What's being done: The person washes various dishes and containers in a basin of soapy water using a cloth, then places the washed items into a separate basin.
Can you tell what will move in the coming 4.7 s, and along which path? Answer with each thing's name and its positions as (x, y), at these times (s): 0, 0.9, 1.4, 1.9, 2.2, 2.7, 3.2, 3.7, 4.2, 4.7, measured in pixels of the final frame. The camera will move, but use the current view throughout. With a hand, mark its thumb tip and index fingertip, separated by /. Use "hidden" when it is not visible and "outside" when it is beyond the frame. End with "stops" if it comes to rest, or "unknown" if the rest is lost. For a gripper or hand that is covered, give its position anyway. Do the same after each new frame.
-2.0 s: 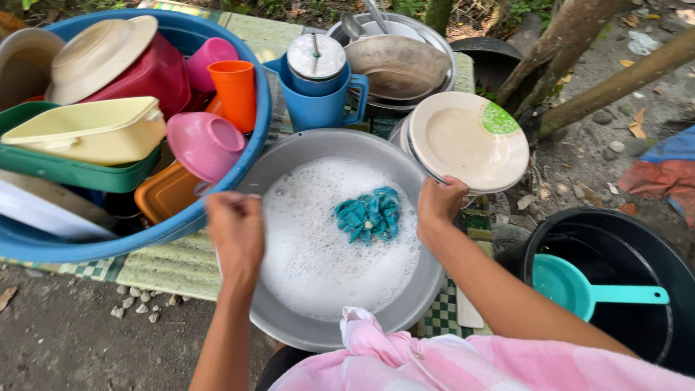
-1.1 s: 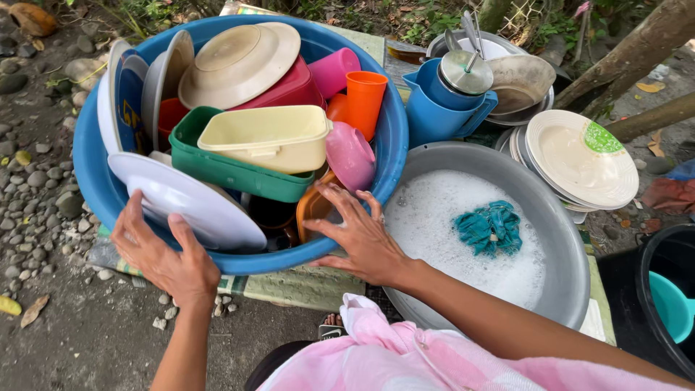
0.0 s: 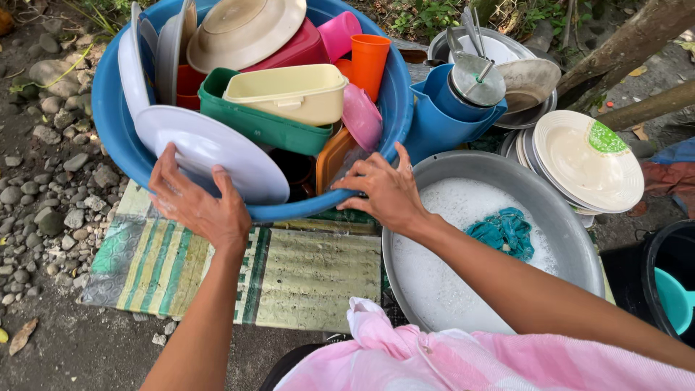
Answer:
large blue plastic basin: (252, 103) (279, 72) stops
white plate with flower print: (213, 155) (243, 121) (235, 118) (240, 125) (235, 125) (212, 149) (264, 304) (276, 255) (43, 346) (43, 346)
white plate with flower print: (131, 67) (131, 67) (131, 67) (131, 67) (131, 67) (131, 67) (131, 67) (153, 32) outside (181, 188)
left hand: (221, 163)/(170, 145) (300, 167)/(283, 148) (272, 105)/(206, 126) (186, 112)/(204, 142) (207, 83)/(186, 107) (129, 167)/(137, 167) (117, 204)/(125, 198) (212, 84)/(182, 66) outside (128, 155)/(148, 157)
right hand: (342, 212)/(336, 191) (290, 129)/(287, 119) (300, 147)/(278, 125) (300, 148)/(278, 128) (303, 140)/(275, 125) (319, 151)/(316, 150) (329, 252)/(327, 247) (361, 270)/(383, 252) (280, 227)/(276, 219) (280, 205)/(319, 181)

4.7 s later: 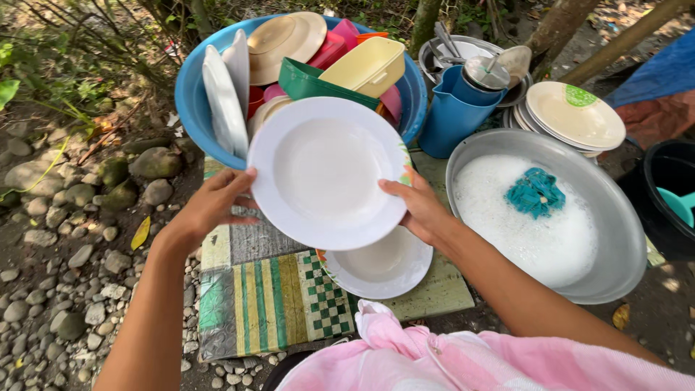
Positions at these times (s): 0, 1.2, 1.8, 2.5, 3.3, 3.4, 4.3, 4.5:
white plate with flower print: (329, 173) (378, 227) (378, 227) hidden hidden hidden hidden hidden
blue Superman plate: (224, 103) (197, 119) (399, 262) (364, 231) (361, 238) stops
plain white deep plate: (238, 74) (238, 74) (238, 74) (227, 59) (217, 141) (262, 165) (389, 199) (381, 209)
left hand: (244, 175)/(249, 179) (150, 134)/(165, 134) (232, 142)/(232, 134) (244, 103)/(228, 99) (137, 160)/(163, 152) (182, 172)/(210, 168) (266, 61)/(277, 61) (263, 63)/(270, 61)
right hand: (382, 182)/(393, 163) (396, 214)/(393, 217) (453, 244)/(452, 234) (417, 255)/(422, 247) (329, 152)/(312, 164) (335, 163)/(326, 161) (425, 232)/(459, 226) (421, 242)/(431, 239)

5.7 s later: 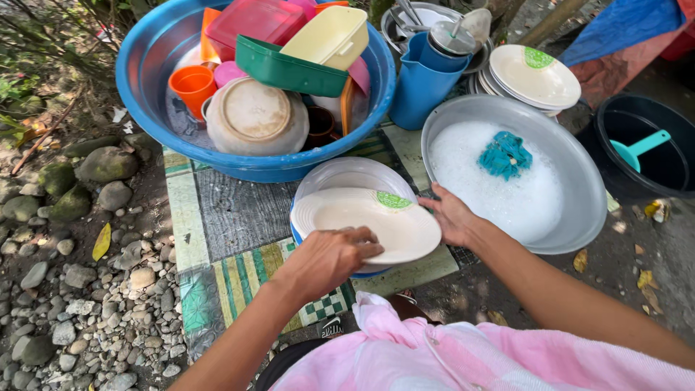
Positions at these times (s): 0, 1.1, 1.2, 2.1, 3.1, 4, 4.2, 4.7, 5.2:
teal dishcloth: (504, 155) (504, 155) (504, 155) (504, 155) (513, 154) (544, 137) (506, 154) (478, 151) (487, 153)
cream plate with green patch: (366, 226) (351, 211) stops
cream plate with green patch: (534, 76) (534, 76) (534, 76) (557, 73) (500, 152) (509, 155) (521, 162) (507, 166) (503, 167)
left hand: (361, 260)/(379, 250) (439, 125)/(446, 137) (459, 117)/(458, 140) (506, 128)/(512, 142) (489, 158)/(465, 130) (499, 161)/(474, 137) (494, 178)/(471, 171) (486, 179)/(453, 182) (479, 179)/(448, 180)
right hand: (433, 183)/(409, 200) (525, 173)/(514, 176) (536, 166)/(523, 168) (571, 97)/(567, 97) (543, 192)/(525, 164) (605, 107)/(573, 106) (552, 130)/(554, 97) (504, 157)/(487, 115) (489, 169)/(464, 143)

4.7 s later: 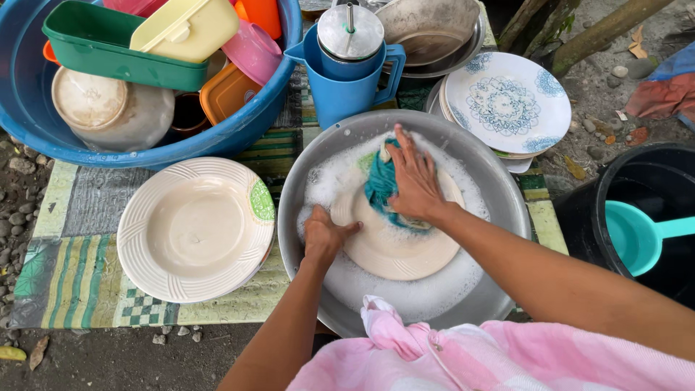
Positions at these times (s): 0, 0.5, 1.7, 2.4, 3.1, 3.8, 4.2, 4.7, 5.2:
teal dishcloth: (386, 185) (402, 188) (417, 225) (389, 145) (410, 133) (412, 134) (380, 156) (411, 163) (402, 221)
cream plate with green patch: (397, 215) (400, 213) (395, 224) (435, 221) (444, 220) (442, 230) (441, 245) (404, 242) (326, 235)
left hand: (362, 227)/(329, 219) (360, 223)/(329, 214) (349, 204)/(346, 199) (374, 229)/(374, 175) (391, 225)/(387, 162) (381, 229)/(380, 174) (368, 213)/(378, 214) (354, 237)/(347, 216) (300, 246)/(290, 201)
right hand: (391, 205)/(376, 148) (374, 214)/(345, 176) (407, 245)/(419, 213) (386, 179)/(398, 109) (395, 133)/(415, 99) (395, 131)/(407, 112) (373, 145)/(382, 130) (399, 154)/(410, 134) (405, 269)/(402, 213)

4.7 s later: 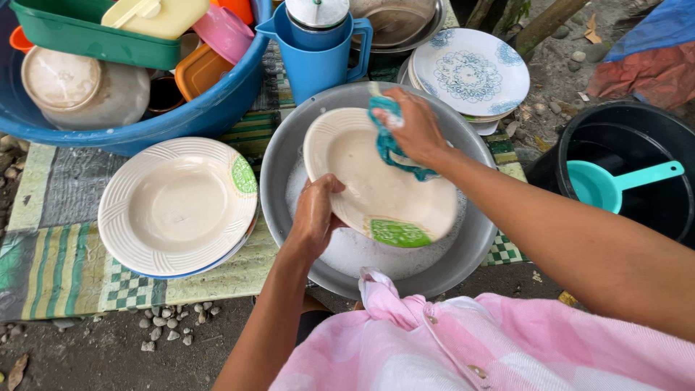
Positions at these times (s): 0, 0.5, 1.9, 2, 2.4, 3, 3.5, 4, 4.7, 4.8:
teal dishcloth: (389, 130) (384, 190) (397, 140) (387, 167) (435, 104) (396, 173) (403, 165) (370, 168) (392, 162) (361, 181)
cream plate with green patch: (380, 177) (310, 175) (371, 156) (359, 143) (362, 121) (322, 177) (343, 193) (365, 185) (334, 167) (357, 175)
left hand: (336, 188)/(330, 175) (286, 197)/(275, 159) (317, 142)/(329, 140) (311, 128)/(319, 124) (312, 137)/(322, 150) (292, 146)/(297, 161) (314, 160)/(316, 171) (309, 137)/(332, 151) (270, 156)/(296, 148) (288, 157)/(320, 151)
right hand: (374, 110)/(384, 96) (388, 229)/(382, 176) (379, 151)/(395, 106) (372, 187)/(387, 138) (407, 115)/(415, 107) (385, 215)/(385, 174) (411, 177)/(423, 149) (347, 183)/(363, 134) (380, 162)/(396, 142) (344, 192)/(363, 148)

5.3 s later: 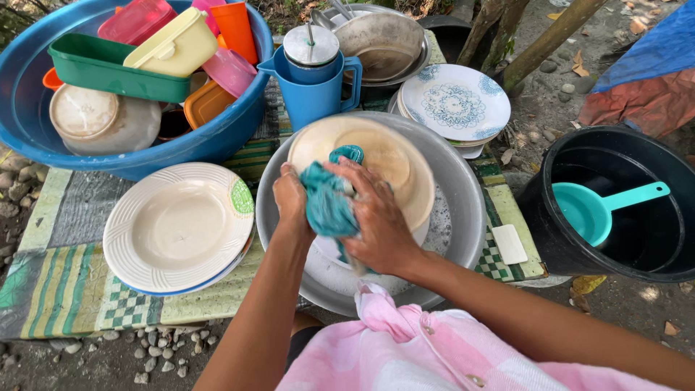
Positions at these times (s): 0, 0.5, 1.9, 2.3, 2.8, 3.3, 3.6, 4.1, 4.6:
teal dishcloth: (328, 201) (381, 145) (331, 221) (338, 232) (376, 204) (373, 186) (364, 172) (369, 165) (399, 189)
cream plate with green patch: (364, 176) (371, 217) (182, 200) (165, 227) (180, 219) stops
white plate with flower print: (364, 234) (364, 234) (364, 234) (364, 234) (364, 234) (373, 211) (386, 206) (381, 206) (367, 217)
left hand: (285, 164)/(310, 165) (313, 145)/(316, 149) (122, 251)/(135, 230) (168, 303)/(163, 251) (272, 209)/(275, 197) (338, 225)/(319, 186) (345, 222)/(318, 201) (341, 211)/(305, 194) (327, 217)/(288, 193)
right hand: (340, 231)/(324, 197) (371, 157)/(377, 129) (322, 223)/(326, 214) (352, 247)/(339, 220) (362, 243)/(373, 207) (361, 222)/(366, 175) (372, 193)/(348, 164) (362, 196)/(337, 155) (386, 204)/(402, 157)

